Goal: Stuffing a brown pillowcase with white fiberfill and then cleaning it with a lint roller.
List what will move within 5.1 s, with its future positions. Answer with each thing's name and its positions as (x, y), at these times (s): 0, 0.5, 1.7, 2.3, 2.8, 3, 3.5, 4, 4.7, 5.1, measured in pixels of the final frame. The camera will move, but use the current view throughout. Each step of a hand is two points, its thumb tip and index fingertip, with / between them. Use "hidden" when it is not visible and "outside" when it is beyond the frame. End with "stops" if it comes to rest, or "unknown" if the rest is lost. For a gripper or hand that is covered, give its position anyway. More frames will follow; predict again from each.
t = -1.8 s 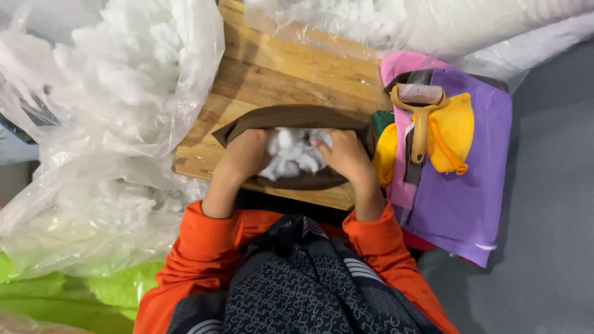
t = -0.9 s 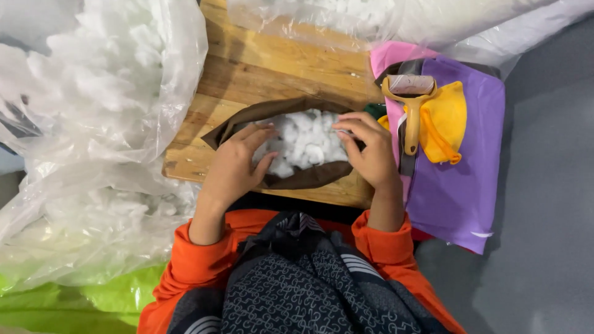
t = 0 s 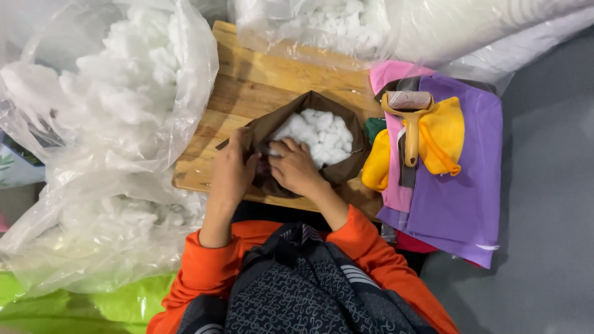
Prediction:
brown pillowcase: (299, 144) (296, 142) (293, 161) (293, 159) (293, 158) (294, 156) (289, 155) (284, 154) (288, 152) (294, 155)
left hand: (258, 157)/(248, 130) (255, 137)/(240, 114) (287, 159)/(289, 160) (279, 168)/(277, 144) (261, 163)/(263, 160) (262, 158)/(261, 158) (297, 180)/(308, 148) (271, 163)/(273, 153) (213, 136)/(212, 142) (241, 145)/(240, 154)
right hand: (271, 168)/(268, 163) (365, 127)/(371, 125) (357, 150)/(358, 152) (314, 163)/(313, 139) (299, 162)/(293, 150) (296, 170)/(295, 157) (304, 179)/(302, 176) (299, 165)/(297, 145) (389, 134)/(382, 136) (356, 140)/(351, 146)

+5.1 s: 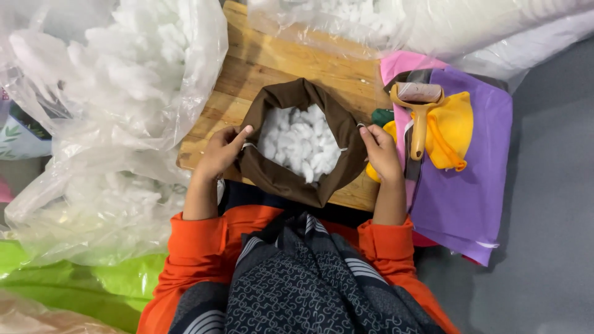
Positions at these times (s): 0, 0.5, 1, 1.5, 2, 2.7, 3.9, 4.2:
brown pillowcase: (301, 141) (306, 132) (313, 127) (318, 132) (307, 119) (304, 137) (312, 140) (312, 140)
clump of white fiberfill: hidden hidden hidden hidden hidden hidden (68, 24) (174, 80)
left hand: (248, 128)/(246, 138) (226, 118)/(230, 105) (223, 120)/(245, 127) (264, 156)/(265, 104) (233, 138)/(238, 68) (276, 153)/(283, 119) (92, 117)/(46, 100) (159, 191)/(108, 81)
right hand: (363, 129)/(358, 136) (389, 118)/(374, 109) (400, 119)/(397, 125) (404, 117)/(402, 117) (347, 155)/(345, 106) (337, 144)/(341, 103) (115, 61)/(84, 31) (186, 138)/(204, 118)

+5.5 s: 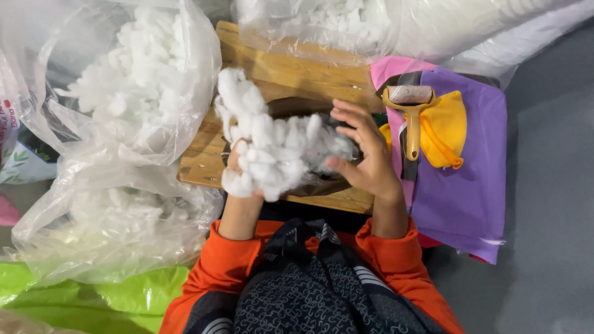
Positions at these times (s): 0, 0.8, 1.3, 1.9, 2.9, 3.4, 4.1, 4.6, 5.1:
clump of white fiberfill: (271, 144) (277, 145) (297, 156) (246, 159) (301, 152) (309, 135) hidden hidden hidden
left hand: (271, 129)/(269, 124) (269, 145)/(269, 138) (284, 152)/(283, 149) (220, 148)/(211, 140) (273, 121)/(292, 141) (308, 149)/(310, 132) (286, 172)/(292, 140) (281, 164)/(284, 134) (281, 149)/(279, 129)
right hand: (323, 160)/(332, 115) (325, 179)/(324, 133) (340, 152)/(333, 134) (281, 164)/(284, 113) (295, 167)/(304, 155) (316, 164)/(314, 150) (314, 164)/(310, 144) (327, 152)/(320, 137) (330, 144)/(323, 130)

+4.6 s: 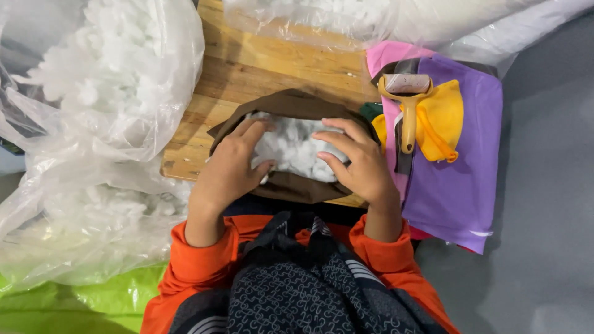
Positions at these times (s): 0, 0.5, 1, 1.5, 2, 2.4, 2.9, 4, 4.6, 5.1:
brown pillowcase: (293, 146) (296, 140) (296, 134) (301, 137) (303, 134) (309, 132) (308, 135) (299, 130) stops
left hand: (271, 164)/(274, 131) (270, 148)/(269, 127) (282, 128)/(280, 112) (216, 128)/(210, 125) (204, 124)/(183, 86) (219, 121)/(215, 99) (194, 119)/(191, 100) (267, 103)/(272, 104) (270, 140)/(278, 125) (273, 146)/(276, 119)
right hand: (319, 152)/(312, 136) (322, 143)/(315, 128) (311, 131)/(320, 108) (392, 127)/(397, 116) (411, 119)/(405, 100) (412, 114)/(385, 108) (451, 123)/(439, 105) (311, 175)/(305, 151) (338, 117)/(333, 97) (284, 152)/(282, 148)

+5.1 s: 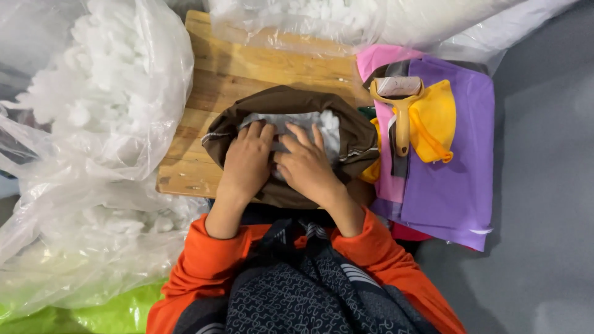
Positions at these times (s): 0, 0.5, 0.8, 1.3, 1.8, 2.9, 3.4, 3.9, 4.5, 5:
clump of white fiberfill: hidden hidden hidden hidden hidden hidden hidden hidden (155, 57) (87, 61)
left hand: (268, 158)/(269, 132) (280, 154)/(280, 133) (281, 171)/(284, 153) (274, 169)/(268, 163) (282, 163)/(281, 151) (281, 175)/(285, 138) (225, 153)/(224, 147) (123, 126)/(78, 111) (182, 125)/(115, 103) (171, 114)/(113, 105)
right hand: (279, 165)/(277, 161) (336, 134)/(336, 124) (296, 159)/(283, 148) (301, 132)/(296, 121) (291, 154)/(284, 132) (296, 152)/(289, 122) (324, 148)/(318, 143) (129, 115)/(111, 95) (177, 92)/(153, 80) (84, 57)/(81, 46)

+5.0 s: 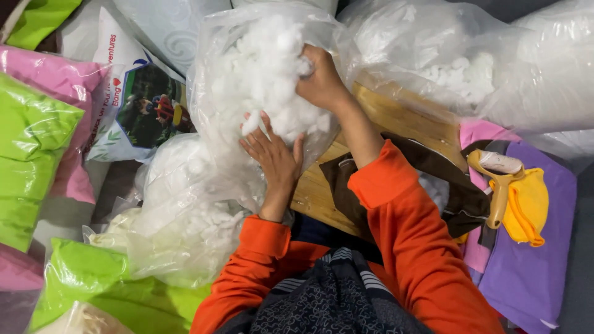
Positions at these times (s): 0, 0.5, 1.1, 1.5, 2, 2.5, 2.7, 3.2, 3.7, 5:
clump of white fiberfill: (278, 79) (321, 74) (325, 109) (307, 90) (380, 75) (459, 183) (426, 197) (436, 203) (439, 201) (426, 199)
left hand: (305, 134)/(264, 115) (274, 131)/(261, 111) (224, 125)/(259, 90) (281, 74)/(265, 71) (282, 100)/(256, 69) (459, 266)/(475, 194) (399, 235)/(476, 199) (413, 209)/(430, 173) (417, 207)/(442, 169) (430, 237)/(466, 185)
right hand: (278, 76)/(281, 67) (309, 87)/(313, 78) (317, 123)/(322, 113) (286, 101)/(292, 88) (351, 78)/(357, 64) (434, 196)/(446, 181) (420, 203)/(427, 193) (452, 210)/(457, 201) (457, 209)/(469, 207) (422, 208)/(424, 191)

